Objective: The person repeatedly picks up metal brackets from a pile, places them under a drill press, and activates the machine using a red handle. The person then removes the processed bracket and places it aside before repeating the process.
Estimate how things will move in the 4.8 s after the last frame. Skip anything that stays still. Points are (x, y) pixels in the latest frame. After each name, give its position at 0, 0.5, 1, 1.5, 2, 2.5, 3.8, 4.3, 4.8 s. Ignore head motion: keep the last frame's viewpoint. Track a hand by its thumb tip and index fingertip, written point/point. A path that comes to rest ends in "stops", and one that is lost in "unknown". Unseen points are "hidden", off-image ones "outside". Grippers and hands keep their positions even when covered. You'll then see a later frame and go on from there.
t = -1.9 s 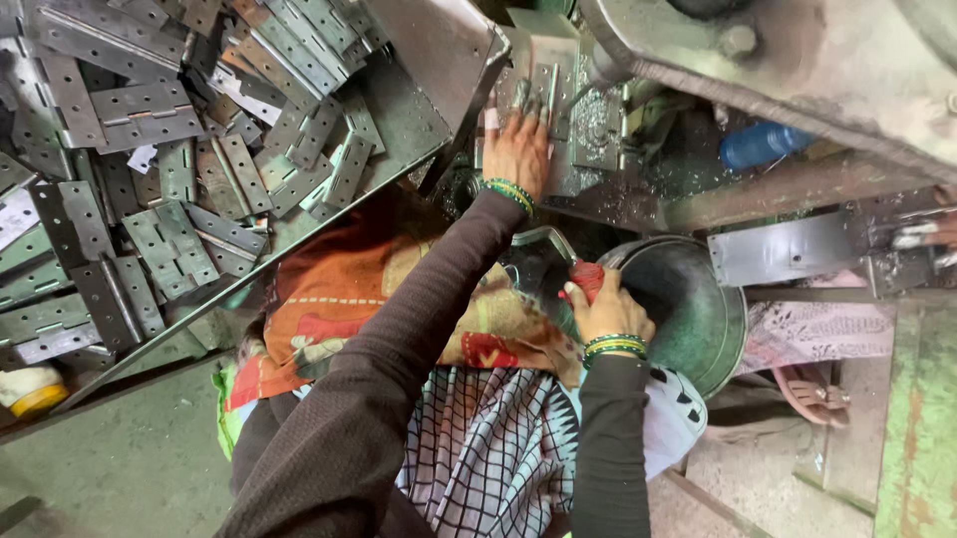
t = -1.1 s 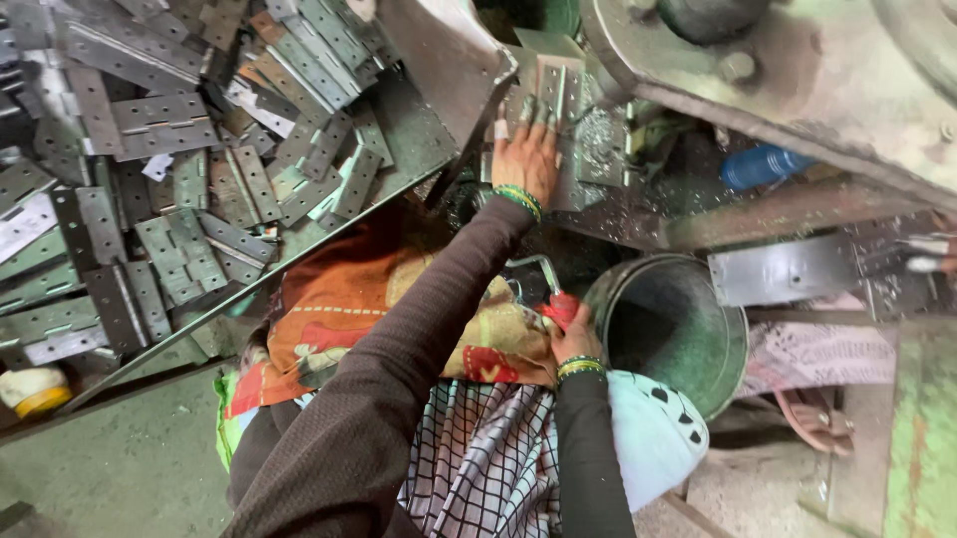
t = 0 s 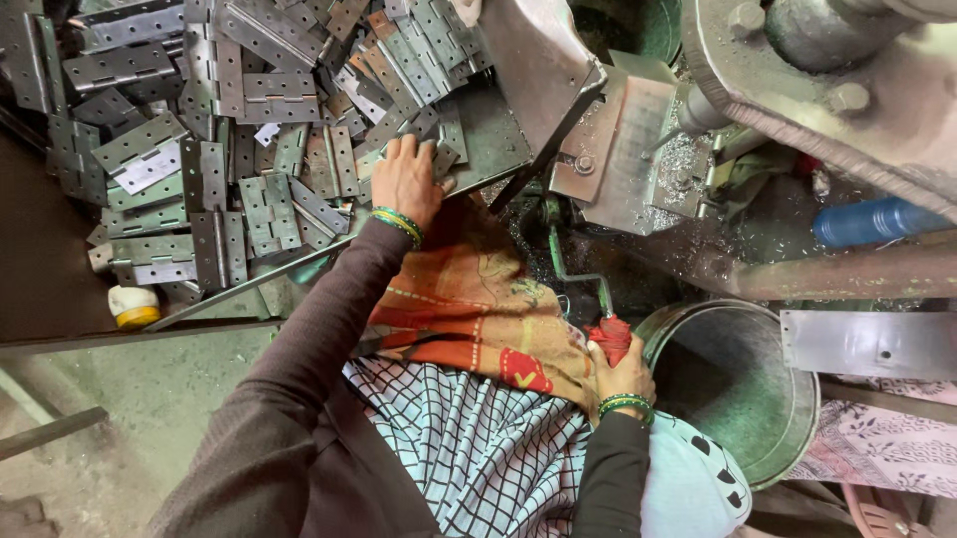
steel hinge bracket: (434, 160) (436, 149) (442, 146) (442, 154) (436, 143) (454, 181) (550, 310) (559, 322) (552, 314)
left hand: (445, 184)/(429, 147) (456, 161)/(426, 154) (445, 164)/(428, 146) (456, 169)/(433, 154) (448, 157)/(420, 149) (449, 171)/(445, 165) (549, 314)/(554, 298) (545, 316)/(560, 305) (548, 315)/(546, 282)
right hand: (590, 345)/(630, 333) (590, 345)/(632, 335) (591, 344)/(633, 333) (592, 345)/(633, 334) (591, 346)/(630, 334) (589, 334)/(638, 319) (543, 332)/(531, 325) (552, 331)/(538, 336) (530, 342)/(542, 338)

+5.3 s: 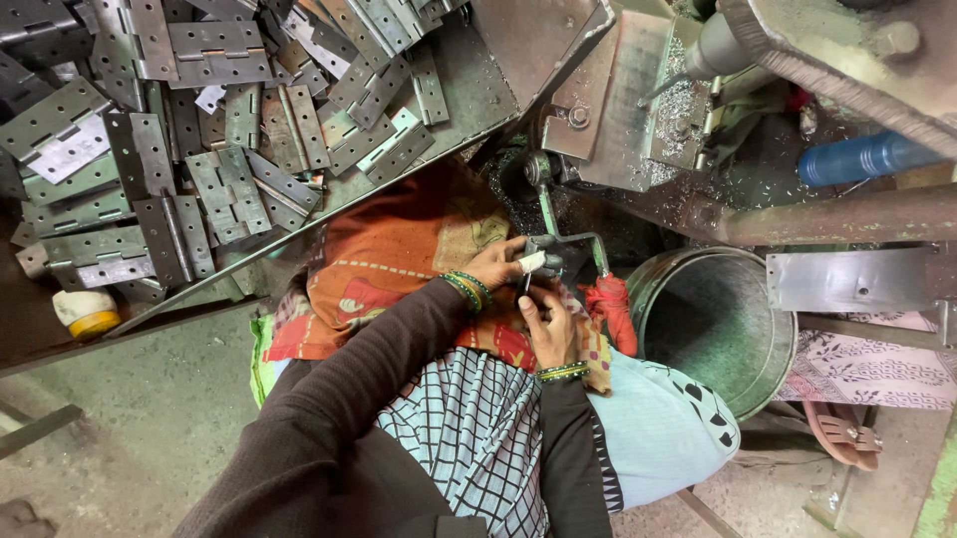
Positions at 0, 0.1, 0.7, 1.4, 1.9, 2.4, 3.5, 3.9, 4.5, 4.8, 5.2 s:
red-wrapped lever handle: (610, 297) (610, 297) (610, 297) (610, 297) (610, 297) (642, 282) (619, 290) (604, 294) (605, 295) (629, 288) (605, 295)
steel hinge bracket: (535, 275) (536, 274) (540, 274) (576, 233) (617, 151) (621, 145) (619, 123) (616, 125) (622, 106) (625, 95) (626, 85)
left hand: (538, 262)/(547, 250) (538, 262)/(549, 249) (528, 259)/(545, 245) (525, 235)/(546, 230) (534, 255)/(541, 232) (625, 189)/(617, 148) (609, 168)/(615, 126) (603, 173)/(612, 130) (608, 147)/(618, 114) (604, 142)/(613, 110) (604, 128)/(615, 95)
right hand: (524, 300)/(532, 292) (523, 300)/(529, 293) (537, 297)/(527, 304) (594, 260)/(575, 262) (637, 219)/(626, 217) (628, 292)/(665, 287) (602, 296)/(646, 281) (588, 299)/(625, 286) (590, 297)/(629, 289) (608, 296)/(649, 289) (586, 296)/(621, 288)

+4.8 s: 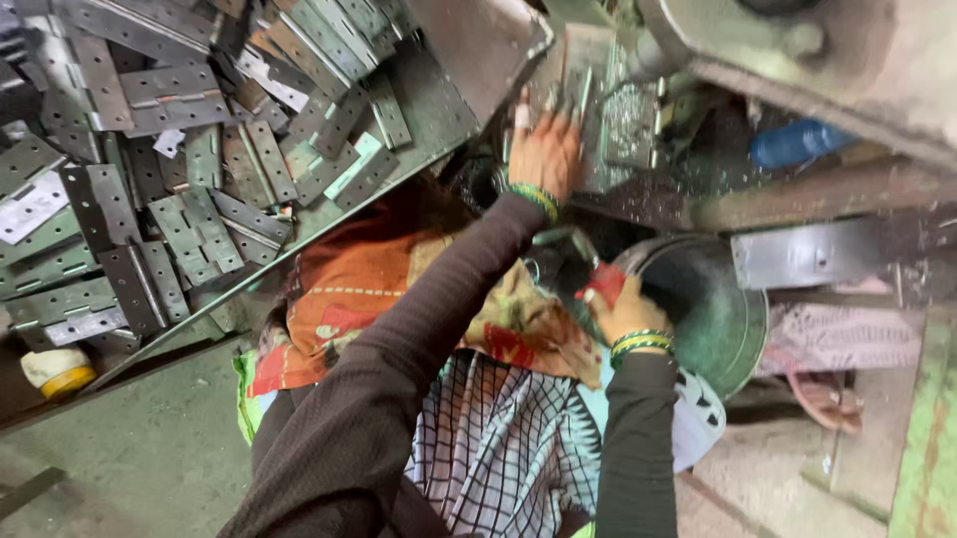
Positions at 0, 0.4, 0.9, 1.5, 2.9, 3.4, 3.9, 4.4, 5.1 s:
red-wrapped lever handle: (604, 284) (583, 293) (579, 294) (592, 286) (604, 282) (605, 282) (598, 285) (602, 279) (604, 276)
steel hinge bracket: (580, 99) (580, 89) (584, 68) (576, 152) (574, 142) (569, 143) (571, 153) (571, 144) (572, 137)
left hand: (565, 146)/(570, 115) (563, 132)/(570, 100) (579, 109)/(579, 91) (566, 201)/(569, 159) (554, 162)/(559, 159) (567, 187)/(568, 151) (562, 206)/(565, 148) (554, 182)/(557, 165) (568, 153)/(563, 131)
right hand: (587, 293)/(625, 282) (566, 295)/(599, 284) (567, 298)/(604, 284) (572, 292)/(610, 279) (586, 291)/(623, 283) (592, 295)/(626, 290) (583, 293)/(618, 284) (587, 289)/(623, 282) (589, 287)/(627, 282)

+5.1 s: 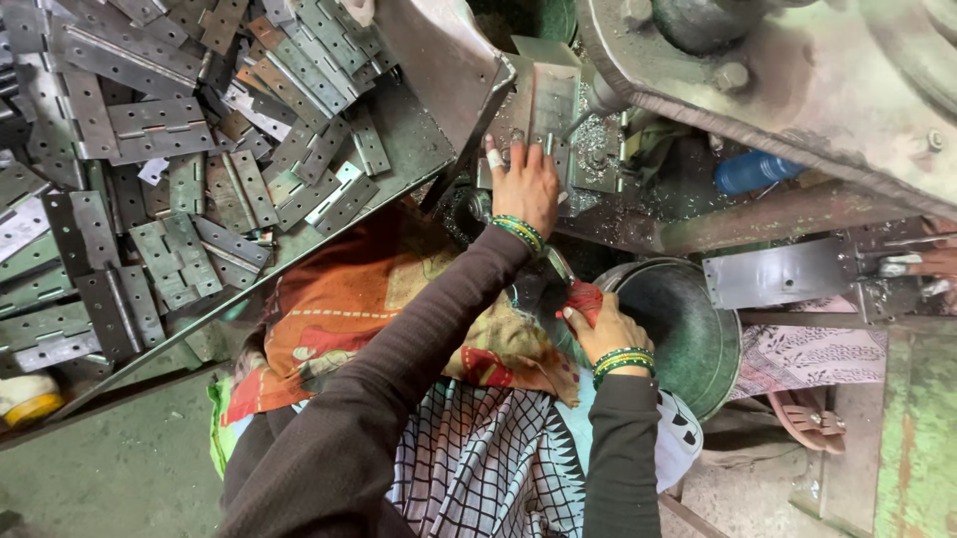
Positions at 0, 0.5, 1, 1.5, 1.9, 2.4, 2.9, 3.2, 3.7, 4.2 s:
red-wrapped lever handle: (582, 299) (565, 313) (562, 313) (564, 313) (581, 302) (577, 307) (563, 314) (586, 299) (588, 296) (570, 314)
steel hinge bracket: (547, 167) (546, 161) (544, 155) (545, 155) (546, 150) (549, 140) (552, 137) (550, 124) (550, 121) (554, 115)
left hand: (543, 182)/(538, 161) (549, 190)/(543, 164) (544, 192)/(539, 162) (544, 202)/(538, 163) (541, 184)/(539, 153) (538, 171)/(546, 141) (542, 175)/(542, 151) (539, 164)/(542, 135) (539, 163)/(544, 141) (547, 158)/(548, 128)
right hand: (567, 310)/(604, 305) (550, 318)/(585, 306) (545, 318)/(577, 310) (551, 317)/(584, 311) (568, 317)/(603, 307) (564, 310)/(596, 304) (545, 318)/(579, 308) (572, 314)/(608, 305) (576, 310)/(611, 303) (559, 319)/(596, 310)

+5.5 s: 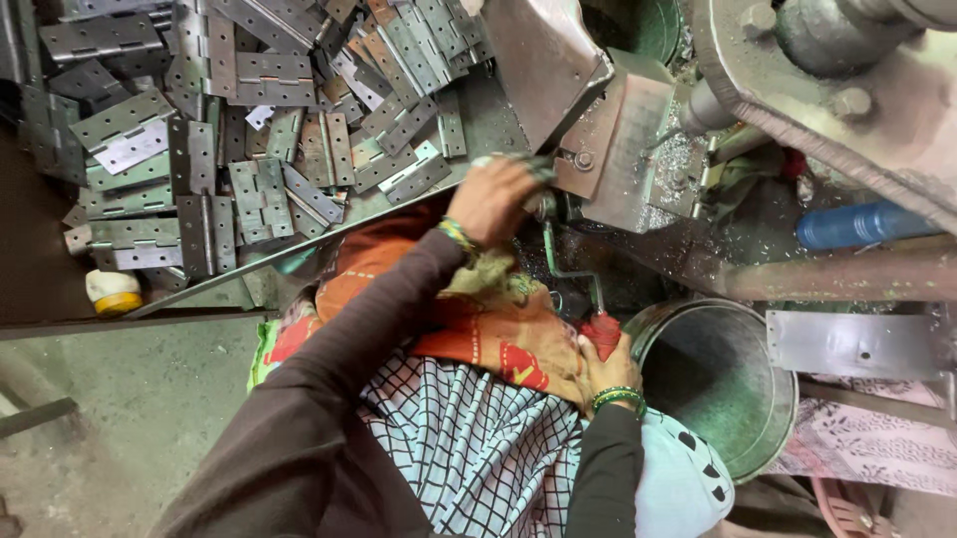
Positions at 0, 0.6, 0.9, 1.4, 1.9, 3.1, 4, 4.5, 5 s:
red-wrapped lever handle: (601, 333) (600, 335) (598, 335) (596, 336) (594, 335) (625, 330) (604, 338) (603, 337) (614, 336)
steel hinge bracket: (450, 126) (489, 123) (484, 121) (468, 128) (600, 219) (617, 177) (625, 172) (630, 152) (632, 137)
left hand: (537, 197)/(546, 168) (472, 153)/(484, 114) (479, 151)/(469, 105) (464, 135)/(448, 131) (582, 226)/(578, 208) (613, 223)/(616, 165) (608, 210)/(621, 176) (608, 187)/(619, 166) (615, 171)/(622, 156)
right hand: (582, 337)/(618, 334) (579, 339)/(616, 335) (579, 340)/(616, 334) (576, 341)/(613, 337) (576, 342)/(612, 338) (607, 341)/(645, 342) (589, 338)/(626, 335) (588, 338)/(622, 336) (601, 337)/(635, 335)

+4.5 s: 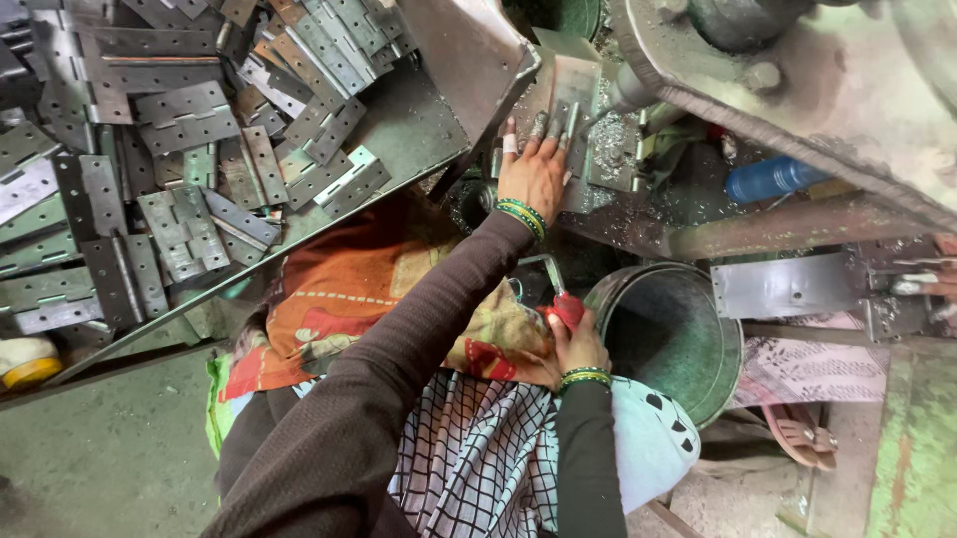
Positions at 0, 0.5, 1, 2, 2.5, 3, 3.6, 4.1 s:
red-wrapped lever handle: (565, 312) (575, 311) (591, 301) (565, 308) (562, 310) (558, 312) (572, 310) (564, 319)
steel hinge bracket: (567, 131) (567, 116) (570, 104) hidden hidden hidden hidden hidden
steel hinge bracket: (326, 129) (326, 129) (326, 129) (326, 129) (326, 129) (500, 185) (551, 159) (560, 152)
left hand: (551, 168)/(558, 145) (554, 150)/(560, 134) (559, 144)/(564, 116) (477, 194)/(493, 165) (351, 143)/(314, 126) (499, 197)/(509, 165) (557, 202)/(552, 157) (558, 200)/(559, 155)
right hand: (551, 316)/(583, 308) (563, 314)/(594, 306) (582, 308)/(612, 298) (549, 321)/(583, 306) (547, 322)/(580, 309) (544, 323)/(573, 310) (555, 322)/(590, 311) (548, 327)/(584, 316)

